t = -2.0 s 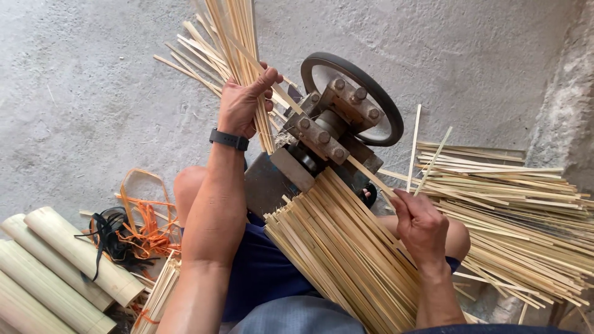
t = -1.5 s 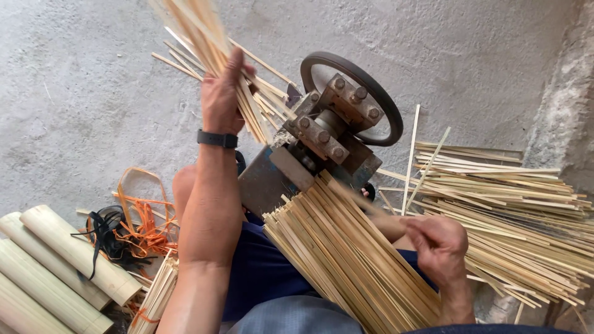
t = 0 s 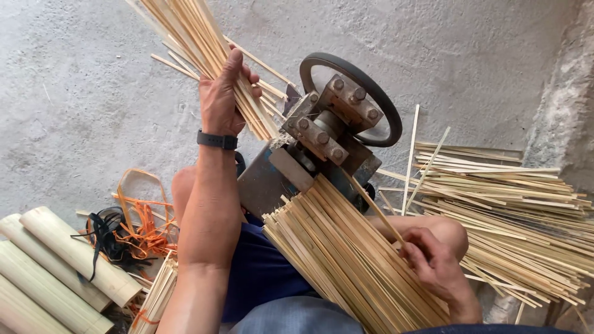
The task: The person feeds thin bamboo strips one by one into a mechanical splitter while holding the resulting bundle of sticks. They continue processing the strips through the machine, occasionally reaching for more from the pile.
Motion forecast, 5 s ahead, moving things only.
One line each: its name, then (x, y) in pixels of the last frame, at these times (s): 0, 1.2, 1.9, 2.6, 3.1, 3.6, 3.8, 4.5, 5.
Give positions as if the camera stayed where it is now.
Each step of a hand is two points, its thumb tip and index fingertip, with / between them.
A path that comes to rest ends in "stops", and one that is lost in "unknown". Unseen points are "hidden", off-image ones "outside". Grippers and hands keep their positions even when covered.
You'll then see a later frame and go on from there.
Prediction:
bundle of split bamboo sticks: (213, 58) (227, 63) (236, 64) (229, 63) (236, 63) (238, 65) (223, 61) (235, 67) (228, 62)
thin bamboo strip: (399, 239) (243, 70) hidden hidden hidden hidden hidden hidden hidden
thin bamboo strip: hidden (395, 240) (414, 215) hidden hidden hidden hidden hidden hidden
thin bamboo strip: hidden hidden hidden (398, 239) (414, 213) (249, 60) hidden hidden hidden
thin bamboo strip: hidden hidden hidden hidden hidden (386, 243) (407, 236) (351, 162) (250, 73)
left hand: (235, 53)/(235, 48) (243, 58)/(247, 53) (267, 73)/(260, 69) (245, 55)/(248, 58) (264, 70)/(257, 67) (261, 64)/(261, 65) (240, 56)/(243, 59) (265, 70)/(259, 69) (244, 56)/(245, 56)
right hand: (404, 248)/(399, 243) (397, 249)/(396, 240) (395, 205)/(397, 191) (404, 247)/(400, 240) (406, 209)/(407, 202) (386, 249)/(386, 244) (412, 243)/(408, 235) (397, 214)/(401, 203) (398, 244)/(395, 235)

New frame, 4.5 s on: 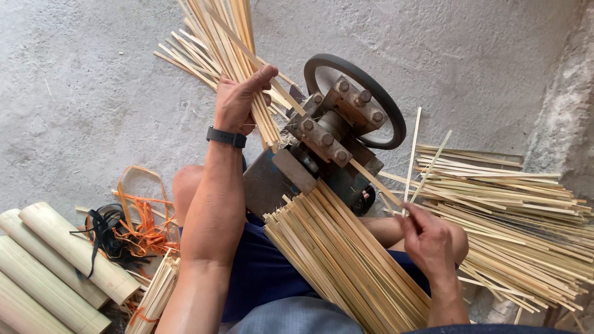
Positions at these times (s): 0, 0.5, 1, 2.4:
thin bamboo strip: (353, 162) (254, 71) hidden hidden
thin bamboo strip: hidden (395, 239) (415, 224) hidden
left hand: (270, 69)/(263, 68) (249, 54)/(249, 54) (264, 70)/(253, 56) (262, 62)/(257, 61)
right hand: (398, 216)/(402, 204) (398, 245)/(395, 236) (406, 221)/(404, 206) (385, 201)/(388, 184)

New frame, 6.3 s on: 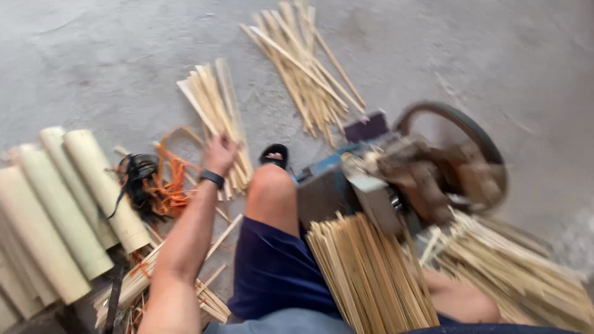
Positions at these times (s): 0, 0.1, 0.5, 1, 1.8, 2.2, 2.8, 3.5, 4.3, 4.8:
bundle of split bamboo sticks: (219, 125) (206, 179) stops
bundle of split bamboo sticks: hidden hidden hidden hidden (327, 142) (358, 147) (343, 141) (351, 147) (361, 153) (337, 137)
thin bamboo strip: hidden (466, 260) (443, 277) (355, 134) hidden hidden hidden hidden hidden hidden
thin bamboo strip: hidden hidden hidden (422, 324) outside (387, 168) hidden hidden hidden hidden
thin bamboo strip: hidden hidden hidden hidden hidden hidden outside (376, 142) hidden hidden
thin bamboo strip: hidden hidden hidden hidden hidden hidden hidden outside (430, 264) (357, 153)
left hand: (240, 142)/(229, 135) (224, 123)/(217, 117) (259, 151)/(258, 136) (369, 154)/(373, 141) (350, 137)/(356, 138) (388, 158)/(391, 145) (342, 131)/(359, 132) (375, 140)/(386, 142) (391, 153)/(389, 155) (343, 126)/(357, 135)

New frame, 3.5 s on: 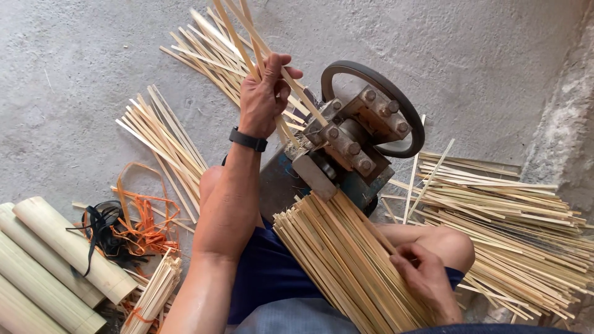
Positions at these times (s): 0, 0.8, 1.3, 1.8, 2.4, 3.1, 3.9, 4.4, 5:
bundle of split bamboo sticks: (258, 72) (268, 76) (242, 66) (259, 73) (245, 66) (266, 74) (252, 41) (346, 119) (257, 84)
thin bamboo strip: (394, 252) (372, 174) (265, 77) hidden hidden hidden hidden hidden hidden
thin bamboo strip: hidden hidden (419, 243) (391, 192) (270, 76) hidden hidden hidden hidden
thin bamboo strip: hidden hidden hidden hidden (401, 254) (371, 177) hidden hidden hidden
thin bamboo strip: hidden hidden hidden hidden hidden hidden (404, 246) (415, 224) (372, 179)
left hand: (272, 59)/(288, 64) (288, 67)/(296, 76) (240, 52)/(263, 63) (281, 65)/(287, 71) (248, 54)/(268, 63) (286, 69)/(292, 76) (234, 54)/(235, 44) (312, 100)/(314, 80) (274, 75)/(283, 84)
right hand: (396, 256)/(395, 252) (404, 218)/(411, 204) (423, 252)/(423, 243) (406, 216)/(411, 206) (405, 259)/(400, 252) (401, 218)/(401, 205) (410, 257)/(409, 249) (419, 233)/(425, 226) (387, 216)/(393, 201)

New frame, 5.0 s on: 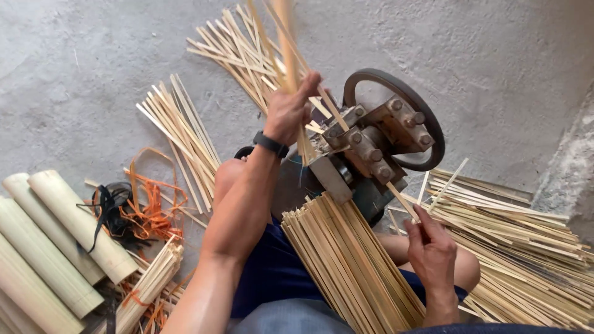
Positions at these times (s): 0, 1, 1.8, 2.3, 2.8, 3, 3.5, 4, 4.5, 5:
bundle of split bamboo sticks: (291, 82) (282, 66) (299, 71) (284, 66) (303, 70) (287, 62) (295, 68) (285, 60) (293, 69) (298, 69)
thin bamboo strip: hidden (438, 249) (310, 67) hidden hidden hidden hidden hidden hidden hidden
thin bamboo strip: hidden hidden (411, 261) (439, 239) (314, 69) (304, 76) hidden hidden hidden hidden
thin bamboo strip: hidden hidden hidden hidden (402, 262) (430, 253) (391, 190) (304, 76) hidden hidden
thin bamboo strip: hidden hidden hidden hidden hidden hidden hidden (409, 265) (437, 238) (309, 69)
left hand: (310, 75)/(316, 85) (304, 62)/(308, 70) (311, 64)/(321, 73) (302, 62)/(305, 70) (315, 64)/(325, 74) (296, 56)/(308, 67) (315, 68)/(318, 76) (294, 57)/(305, 68) (311, 67)/(313, 74) (314, 64)/(321, 77)
right hand: (403, 227)/(410, 213) (431, 251)/(436, 245) (418, 265)/(417, 259) (423, 230)/(429, 222) (403, 267)/(404, 259) (430, 259)/(431, 252) (418, 231)/(428, 220) (410, 275)/(408, 269) (421, 229)/(423, 217) (394, 269)/(391, 262)

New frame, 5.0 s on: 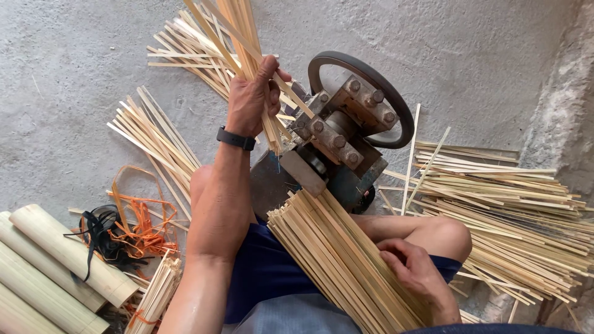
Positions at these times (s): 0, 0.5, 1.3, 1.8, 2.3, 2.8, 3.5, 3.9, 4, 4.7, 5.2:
bundle of split bamboo sticks: (252, 67) (220, 58) (253, 63) (235, 58) (237, 62) (258, 66) (225, 60) (252, 67) (257, 68) (222, 57) (231, 62)
thin bamboo strip: hidden (409, 239) (282, 83) (259, 73) hidden hidden hidden hidden hidden hidden hidden
thin bamboo strip: hidden hidden hidden (400, 244) (420, 220) (363, 167) hidden hidden hidden hidden hidden
thin bamboo strip: hidden hidden hidden hidden hidden hidden (423, 227) (370, 170) (363, 166) hidden hidden
thin bamboo strip: hidden hidden hidden hidden hidden hidden hidden hidden hidden (399, 245) (427, 222)
left hand: (268, 59)/(279, 72) (225, 46)/(242, 53) (271, 61)/(280, 71) (244, 48)/(256, 55) (258, 57)/(262, 53) (278, 64)/(282, 65) (238, 50)/(248, 57) (274, 64)/(275, 62) (276, 64)/(278, 63) (227, 45)/(239, 47) (249, 51)/(252, 44)
right hand: (385, 252)/(382, 246) (411, 245)/(408, 235) (393, 238)/(395, 229) (397, 249)/(397, 241) (413, 217)/(416, 209) (395, 213)/(398, 199) (420, 231)/(422, 224) (403, 208)/(405, 194) (400, 218)/(403, 202) (400, 252)/(398, 244) (422, 227)/(425, 213)

